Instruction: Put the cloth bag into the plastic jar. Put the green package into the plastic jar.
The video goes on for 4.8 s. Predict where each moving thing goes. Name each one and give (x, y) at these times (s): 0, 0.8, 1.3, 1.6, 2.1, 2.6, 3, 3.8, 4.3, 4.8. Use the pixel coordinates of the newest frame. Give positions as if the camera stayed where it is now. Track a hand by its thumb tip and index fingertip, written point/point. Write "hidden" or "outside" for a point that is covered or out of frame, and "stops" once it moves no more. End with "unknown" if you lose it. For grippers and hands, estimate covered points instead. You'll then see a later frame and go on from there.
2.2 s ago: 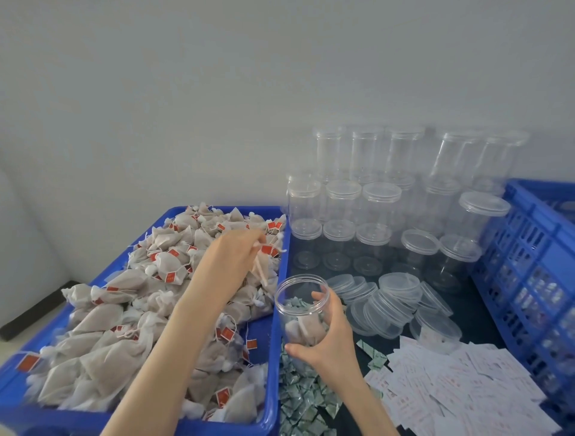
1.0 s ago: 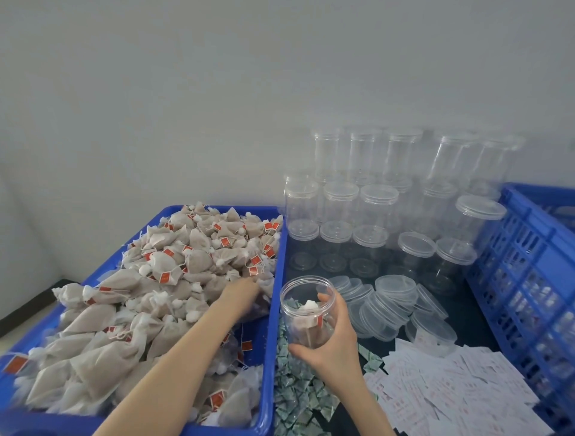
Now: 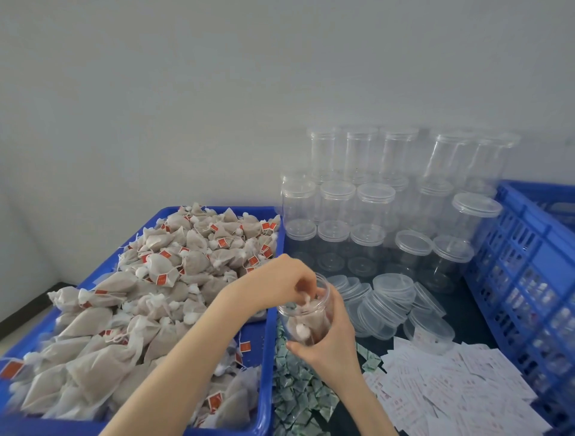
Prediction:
clear plastic jar: (306, 315) (317, 311) (315, 313) (314, 314) (311, 314) (306, 315) (303, 313) (330, 315) (341, 319) (378, 315)
white cloth bag: (311, 311) (326, 315) (326, 317) (326, 317) (324, 318) (318, 320) (314, 318) hidden hidden hidden
white cloth bag: hidden hidden hidden hidden (250, 272) (259, 243) (277, 213) (334, 315) (345, 318) (382, 318)
left hand: (305, 297)/(313, 299) (264, 290)/(269, 284) (255, 284)/(263, 279) (255, 291)/(261, 281) (257, 275)/(247, 275) (257, 232)/(261, 233) (270, 198)/(276, 197) (332, 296)/(334, 310) (354, 300)/(350, 312) (304, 333)/(307, 319)
right hand: (283, 347)/(316, 280) (296, 345)/(324, 288) (294, 350)/(321, 289) (293, 351)/(324, 287) (293, 352)/(319, 288) (285, 351)/(317, 288) (282, 349)/(313, 287) (302, 342)/(336, 284) (313, 345)/(348, 290) (349, 339)/(385, 295)

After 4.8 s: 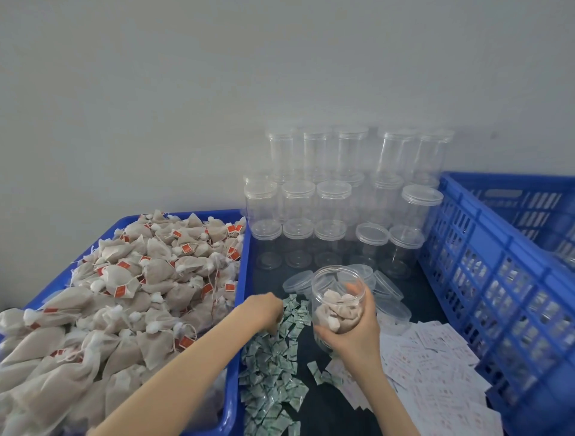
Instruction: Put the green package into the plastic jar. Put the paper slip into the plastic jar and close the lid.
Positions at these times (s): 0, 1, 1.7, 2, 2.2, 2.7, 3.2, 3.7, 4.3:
clear plastic jar: (338, 304) (337, 317) (338, 327) (351, 332) (363, 329) (405, 321) (425, 332) (430, 338) (434, 347)
white cloth bag: (341, 306) (342, 318) hidden hidden hidden hidden hidden hidden hidden
small green packet: hidden (280, 345) (342, 315) (357, 319) (359, 319) (403, 316) (424, 327) (430, 333) (434, 345)
left hand: (273, 330)/(276, 316) (275, 339)/(278, 341) (337, 312)/(342, 315) (352, 306)/(353, 307) (367, 307)/(371, 310) (374, 326)/(371, 325) (383, 353)/(380, 349) (369, 337)/(369, 339) (369, 339)/(372, 341)
right hand: (313, 330)/(343, 284) (312, 349)/(344, 293) (313, 355)/(347, 296) (323, 359)/(360, 299) (334, 356)/(371, 298) (373, 347)/(419, 299) (392, 357)/(441, 312) (394, 363)/(441, 316) (397, 374)/(446, 325)

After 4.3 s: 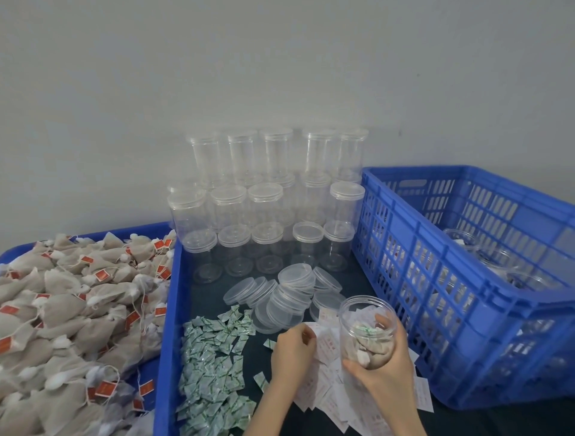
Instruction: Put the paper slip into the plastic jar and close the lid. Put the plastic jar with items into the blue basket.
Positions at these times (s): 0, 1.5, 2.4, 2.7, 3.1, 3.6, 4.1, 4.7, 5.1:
clear plastic jar: (367, 333) (361, 334) (354, 332) (342, 332) (339, 330) (323, 304) (307, 280) (355, 222) (411, 153)
small green packet: (367, 331) (360, 331) (354, 329) (341, 329) hidden hidden hidden hidden hidden
white paper slip: (323, 344) (321, 338) (310, 321) (333, 297) (335, 314) (323, 298) (306, 280) (341, 207) (405, 138)
left hand: (312, 337)/(315, 339) (315, 326)/(315, 324) (305, 304)/(309, 308) (327, 279)/(327, 281) (328, 303)/(335, 291) (340, 310)/(301, 252) (328, 295)/(295, 247) (343, 246)/(327, 213) (376, 216)/(385, 200)
right hand: (338, 367)/(376, 310) (334, 369)/(369, 309) (329, 369)/(363, 308) (320, 365)/(346, 309) (315, 366)/(339, 307) (312, 338)/(332, 273) (295, 290)/(306, 240) (340, 192)/(336, 171) (411, 124)/(407, 114)

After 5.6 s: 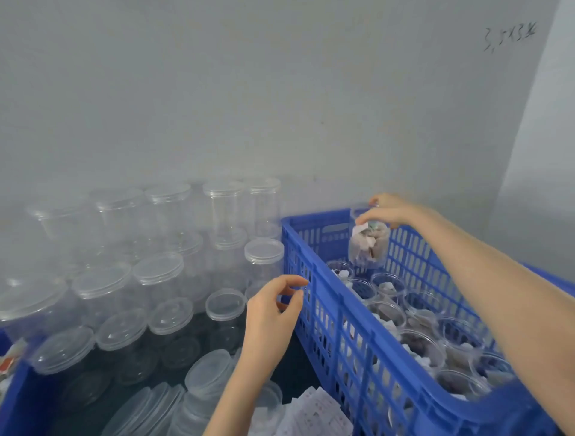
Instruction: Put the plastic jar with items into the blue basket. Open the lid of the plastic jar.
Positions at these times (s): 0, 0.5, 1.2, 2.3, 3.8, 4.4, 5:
clear plastic jar: (369, 238) (364, 243) (366, 280) hidden hidden hidden hidden
clear plastic jar: (265, 271) (265, 271) (265, 271) (267, 273) (196, 390) (178, 390) (177, 409)
clear plastic lid: (264, 250) (264, 250) (264, 250) (263, 252) (164, 369) (143, 377) (137, 415)
left hand: (298, 291)/(309, 284) (291, 288)/(302, 281) (282, 288)/(291, 283) (193, 371)/(207, 363) (190, 382)/(148, 317) (185, 356)/(130, 336) (178, 380)/(151, 346)
right hand: (356, 223)/(371, 213) (353, 239)/(373, 218) (362, 273)/(366, 263) (243, 274)/(287, 250) (149, 433)/(170, 350) (133, 403)/(151, 368) outside/(147, 390)

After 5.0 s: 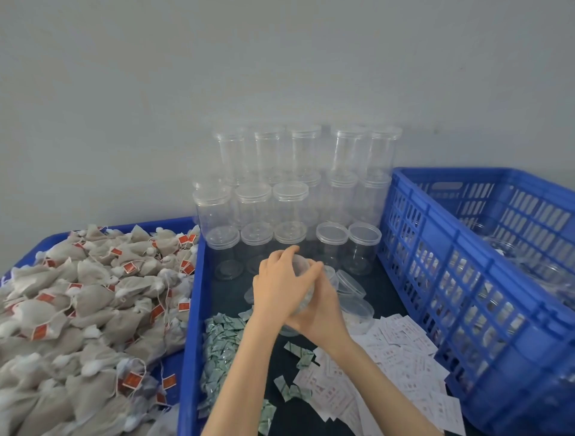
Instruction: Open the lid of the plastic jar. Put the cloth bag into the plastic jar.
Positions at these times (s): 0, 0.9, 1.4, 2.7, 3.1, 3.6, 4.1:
clear plastic jar: (301, 289) (301, 303) (308, 300) (325, 310) (289, 305) (239, 342) (228, 349)
clear plastic lid: (297, 270) (298, 285) (305, 282) (283, 284) (280, 284) stops
white cloth bag: hidden hidden hidden hidden hidden (159, 286) (145, 284)
left hand: (318, 261)/(295, 238) (316, 299)/(290, 253) (325, 295)/(290, 254) (298, 274)/(286, 269) (246, 237)/(243, 236) (147, 290)/(154, 288) (141, 257)/(147, 264)
right hand: (270, 310)/(292, 264) (276, 324)/(299, 276) (281, 317)/(314, 274) (302, 330)/(326, 284) (267, 319)/(294, 275) (220, 363)/(245, 303) (207, 370)/(235, 307)

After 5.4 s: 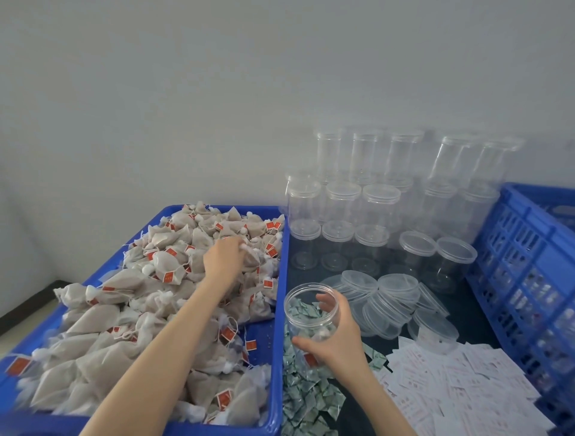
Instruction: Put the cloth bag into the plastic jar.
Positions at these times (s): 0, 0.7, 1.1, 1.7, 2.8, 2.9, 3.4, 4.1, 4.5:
white cloth bag: (249, 257) (315, 300) (316, 319) (317, 316) (318, 323) (319, 323) (322, 326) hidden hidden
pair of white cloth bags: hidden hidden hidden hidden hidden hidden (268, 277) (288, 261) (285, 244)
left hand: (238, 246)/(241, 248) (313, 291)/(323, 290) (306, 276)/(317, 280) (252, 250)/(254, 247) (287, 255)/(298, 255) (266, 265)/(274, 260) (266, 282)/(263, 282) (272, 236)/(290, 237) (269, 219)/(289, 213)

